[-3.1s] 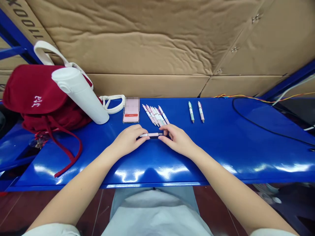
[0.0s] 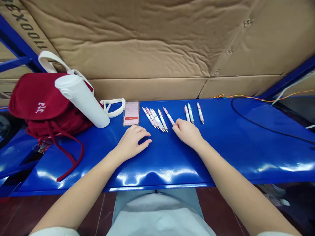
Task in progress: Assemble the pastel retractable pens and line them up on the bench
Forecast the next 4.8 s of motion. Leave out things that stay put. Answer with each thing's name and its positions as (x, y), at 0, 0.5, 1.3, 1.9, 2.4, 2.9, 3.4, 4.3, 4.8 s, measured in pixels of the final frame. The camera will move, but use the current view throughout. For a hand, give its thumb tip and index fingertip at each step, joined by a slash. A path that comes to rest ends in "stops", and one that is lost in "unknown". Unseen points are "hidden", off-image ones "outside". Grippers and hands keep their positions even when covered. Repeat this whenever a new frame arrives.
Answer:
pink and white retractable pen: (169, 117) (151, 140) (150, 141) (150, 140) stops
left hand: (151, 141)/(151, 137) (151, 141)/(152, 139) (151, 144)/(152, 144) (151, 143)/(151, 142) (150, 144)/(150, 142) (150, 143)/(149, 143) (150, 142)/(150, 141) (148, 139)/(149, 138) (151, 141)/(152, 140)
right hand: (176, 125)/(176, 130) (161, 140)/(163, 146) (161, 138)/(163, 146) (159, 141)/(161, 142) (159, 140)/(162, 142) (160, 140)/(161, 139) (162, 140)/(163, 140) (168, 133)/(164, 134) (157, 140)/(156, 140)

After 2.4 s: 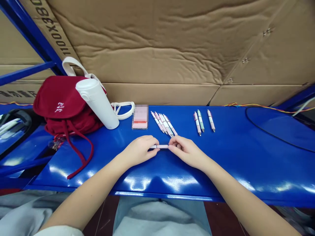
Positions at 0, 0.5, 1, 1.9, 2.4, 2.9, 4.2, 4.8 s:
right hand: (168, 146)/(170, 148) (169, 147)/(169, 146) (171, 147)/(172, 146) (178, 140)/(173, 140) (166, 147)/(165, 146) (166, 147)/(164, 147) (175, 142)/(172, 142) (171, 143)/(170, 144)

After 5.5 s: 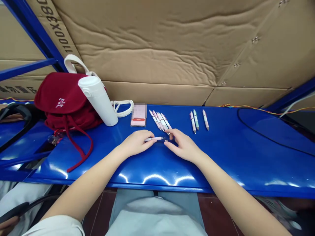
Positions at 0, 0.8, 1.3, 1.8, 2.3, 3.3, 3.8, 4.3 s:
right hand: (165, 143)/(164, 133) (172, 136)/(168, 135) (166, 140)/(166, 139) (165, 142)/(164, 141) (162, 145)/(163, 137) (163, 143)/(163, 145) (162, 143)/(164, 144) (164, 142)/(165, 148)

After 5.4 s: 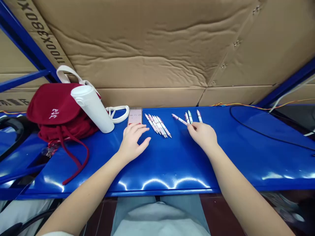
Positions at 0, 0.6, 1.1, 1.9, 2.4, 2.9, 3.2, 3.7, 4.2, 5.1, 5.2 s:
pink and white retractable pen: (164, 127) (168, 121) (155, 144) (153, 144) (153, 146) (153, 146) (150, 142) (153, 144) (151, 141) stops
left hand: (148, 137)/(149, 130) (150, 140)/(153, 134) (155, 145)/(156, 143) (152, 144)/(154, 142) (152, 145)/(153, 145) (152, 145)/(153, 145) (150, 142)/(152, 142) (154, 146)/(156, 147) (153, 143)/(154, 143) (151, 142)/(153, 141) (152, 142)/(153, 141)
right hand: (190, 125)/(193, 133) (175, 129)/(176, 132) (162, 141)/(166, 149) (161, 145)/(161, 144) (162, 145)/(161, 147) (163, 146)/(161, 146) (168, 141)/(167, 141) (159, 148)/(157, 147) (158, 145)/(156, 144) (167, 139)/(164, 140) (167, 140)/(164, 140)

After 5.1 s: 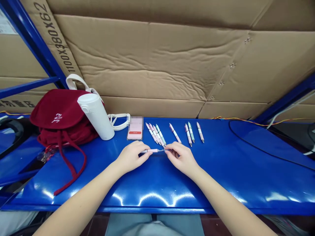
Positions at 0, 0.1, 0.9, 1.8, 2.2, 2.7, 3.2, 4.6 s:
pink and white retractable pen: (150, 151) (150, 150) (149, 151) (158, 155) (158, 158) (160, 157) (161, 158) (175, 138)
left hand: (151, 152)/(152, 152) (151, 152)/(152, 152) (151, 152)/(152, 152) (152, 154)/(153, 153) (152, 155)/(153, 154) (152, 156)/(154, 155) (153, 156)/(154, 155) (148, 149)/(149, 144)
right hand: (167, 151)/(164, 151) (167, 151)/(164, 152) (167, 152)/(164, 153) (167, 152)/(163, 146) (163, 156)/(162, 155) (161, 155)/(161, 152) (163, 154)/(163, 158) (177, 144)/(181, 149)

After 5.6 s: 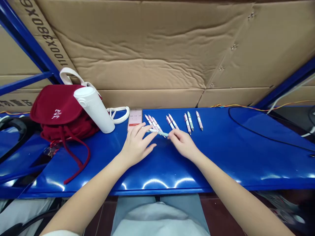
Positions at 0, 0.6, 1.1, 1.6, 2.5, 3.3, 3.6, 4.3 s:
mint green and white retractable pen: (159, 133) (155, 146) (155, 145) (154, 145) (150, 140) (150, 143) (151, 143) (151, 140)
left hand: (153, 143)/(155, 134) (154, 147)/(156, 146) (153, 147)/(156, 145) (153, 147)/(156, 146) (153, 144)/(153, 138) (151, 143)/(153, 144) (152, 144)/(155, 144) (151, 141)/(150, 141)
right hand: (169, 133)/(170, 139) (161, 146)/(163, 150) (162, 145)/(162, 147) (161, 147)/(161, 148) (167, 140)/(165, 142) (165, 146)/(161, 142) (161, 145)/(158, 146) (166, 141)/(162, 142)

